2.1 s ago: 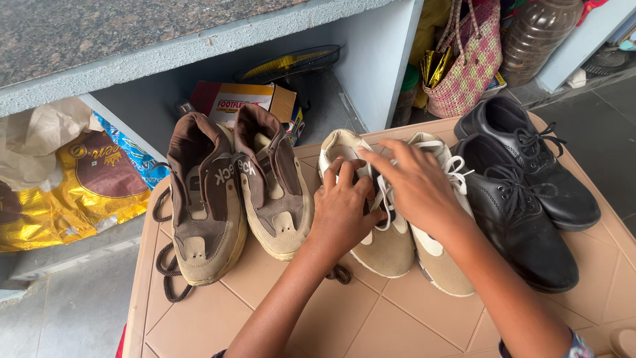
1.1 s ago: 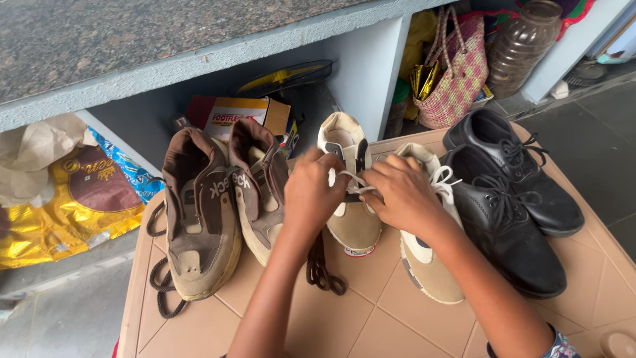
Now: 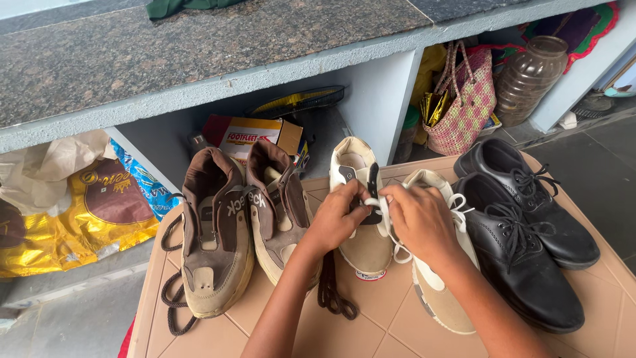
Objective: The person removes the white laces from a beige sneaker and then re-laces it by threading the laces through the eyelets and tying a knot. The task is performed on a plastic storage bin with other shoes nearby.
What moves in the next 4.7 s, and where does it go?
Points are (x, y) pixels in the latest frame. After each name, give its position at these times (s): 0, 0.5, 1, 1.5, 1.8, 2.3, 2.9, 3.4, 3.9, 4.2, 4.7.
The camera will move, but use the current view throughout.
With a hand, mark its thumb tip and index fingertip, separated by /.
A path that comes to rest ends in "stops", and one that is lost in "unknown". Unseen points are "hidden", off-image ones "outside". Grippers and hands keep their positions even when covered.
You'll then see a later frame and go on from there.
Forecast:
white shoelace: (386, 219) (306, 189) (299, 215) (302, 214) (399, 199) (370, 204) (368, 209) (428, 190) (379, 230) (379, 225) (458, 194)
left hand: (367, 210)/(364, 200) (230, 160)/(225, 143) (357, 205)/(354, 200) (371, 204)/(362, 206) (370, 209)/(363, 208) (364, 208)/(359, 208) (365, 207)/(359, 206) (368, 209)/(365, 209) stops
right hand: (390, 199)/(383, 193) (384, 222)/(387, 214) (377, 220)/(381, 218) (379, 216)/(381, 210) (441, 180)/(443, 179) (377, 223)/(380, 209) (368, 229)/(375, 200) (425, 185)/(430, 182) (390, 220)/(382, 211) (384, 221)/(385, 208) (451, 185)/(448, 181)

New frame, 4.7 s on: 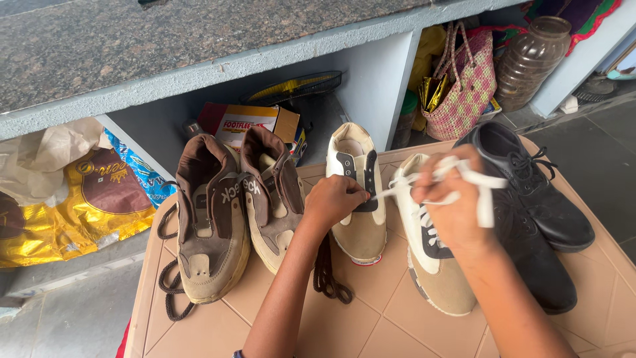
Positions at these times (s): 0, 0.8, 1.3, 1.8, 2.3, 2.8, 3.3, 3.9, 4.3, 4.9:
beige and white sneaker: (431, 237) (431, 237) (431, 237) (431, 237) (446, 232) (434, 207) (431, 207) (428, 203) stops
white shoelace: (457, 179) (349, 279) (372, 305) (374, 292) stops
white shoelace: (429, 224) (429, 224) (429, 224) (429, 224) (429, 224) (445, 189) (451, 183) (444, 177) (450, 168) (461, 176)
left hand: (366, 195)/(362, 196) (379, 188)/(373, 189) (366, 178)/(360, 180) (402, 218)/(401, 211) (402, 205)/(393, 182) (395, 219)/(391, 200) (401, 182)/(416, 165) (406, 177)/(411, 165) stops
right hand: (450, 170)/(447, 166) (358, 275)/(337, 265) (377, 302)/(359, 296) (396, 263)/(390, 261) (464, 198)/(439, 172) (441, 178)/(432, 164) (454, 168)/(465, 152) (433, 172)/(434, 168) (513, 143)/(512, 139) (440, 169)/(450, 159)

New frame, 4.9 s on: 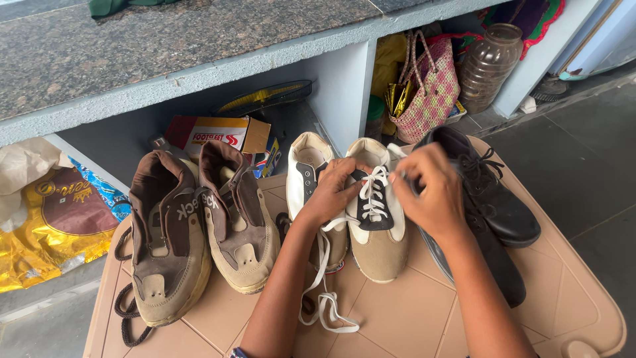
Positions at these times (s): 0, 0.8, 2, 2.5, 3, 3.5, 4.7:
left hand: (367, 185)/(370, 171) (371, 183)/(371, 174) (370, 183)/(370, 173) (370, 183)/(369, 173) (372, 188)/(377, 170) (334, 153)/(343, 156) (368, 178)/(362, 177)
right hand: (391, 176)/(399, 166) (445, 175)/(439, 175) (383, 187)/(386, 182) (409, 173)/(400, 165) (424, 159)/(416, 148) (382, 182)/(377, 174) (384, 183)/(388, 179)

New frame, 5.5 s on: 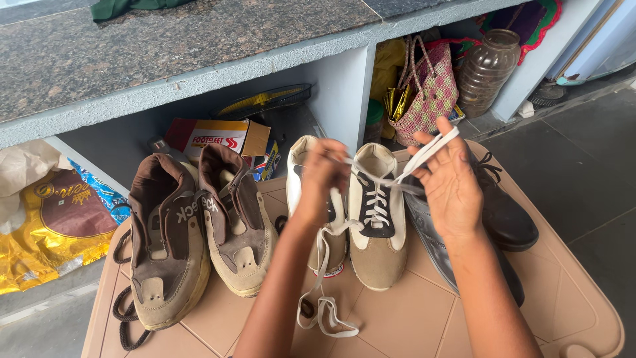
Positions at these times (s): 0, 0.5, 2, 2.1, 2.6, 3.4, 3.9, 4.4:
white shoelace: (380, 189) (376, 197) (372, 203) (374, 205) (374, 203) (375, 198) stops
left hand: (337, 159)/(340, 150) (304, 150)/(299, 140) (362, 194)/(367, 179) (361, 193)/(367, 179) (368, 190)/(367, 180) (368, 179)/(366, 172) (369, 186)/(371, 176) (370, 176)/(372, 168)
right hand: (465, 154)/(441, 119) (406, 167)/(414, 165) (371, 191)/(372, 186) (373, 189)/(374, 186) (379, 191)/(379, 190) (376, 180)/(381, 173) (382, 175)/(385, 171) (374, 180)/(378, 174)

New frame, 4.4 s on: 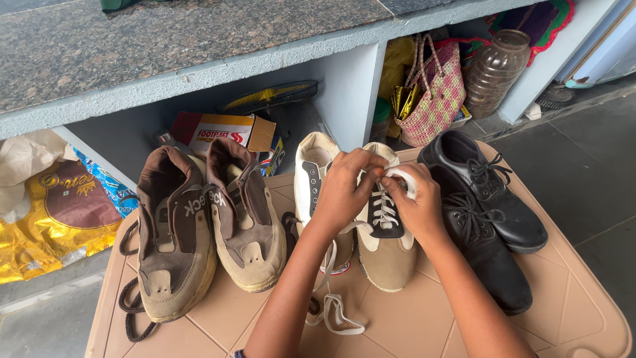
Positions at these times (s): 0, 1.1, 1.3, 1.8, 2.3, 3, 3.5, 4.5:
white shoelace: (388, 196) (397, 191) (398, 193) (419, 206) (394, 212) (383, 217) (385, 217) (384, 212)
left hand: (379, 174)/(381, 166) (380, 185)/(378, 179) (379, 176)/(377, 172) (386, 201)/(399, 196) (381, 194)/(375, 179) (374, 185)/(373, 181) (385, 196)/(383, 177) (381, 183)/(383, 173)
right hand: (383, 178)/(387, 172) (400, 173)/(399, 168) (385, 186)/(388, 171) (399, 178)/(401, 173) (415, 182)/(391, 167) (388, 193)/(389, 183) (392, 178)/(391, 171) (397, 178)/(398, 165)

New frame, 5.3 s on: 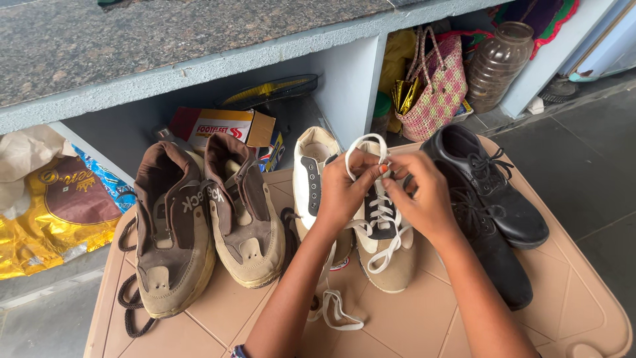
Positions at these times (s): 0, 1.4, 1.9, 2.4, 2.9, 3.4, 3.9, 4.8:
beige and white sneaker: (384, 217) (382, 217) (386, 202) stops
white shoelace: (382, 204) (377, 231) (381, 224) (387, 206) (387, 202) (391, 197) (394, 195) (401, 187)
left hand: (382, 168)/(378, 163) (366, 197)/(373, 177) (369, 186)/(366, 171) (378, 180)/(377, 172) (382, 177)/(382, 167) (381, 172)/(379, 165) (379, 178)/(384, 164) (377, 172)/(382, 163)
right hand: (386, 180)/(391, 164) (386, 201)/(385, 177) (386, 185)/(384, 179) (401, 179)/(394, 177) (385, 174)/(389, 169) (391, 176)/(396, 160) (396, 167)/(400, 162) (414, 159)/(414, 156)

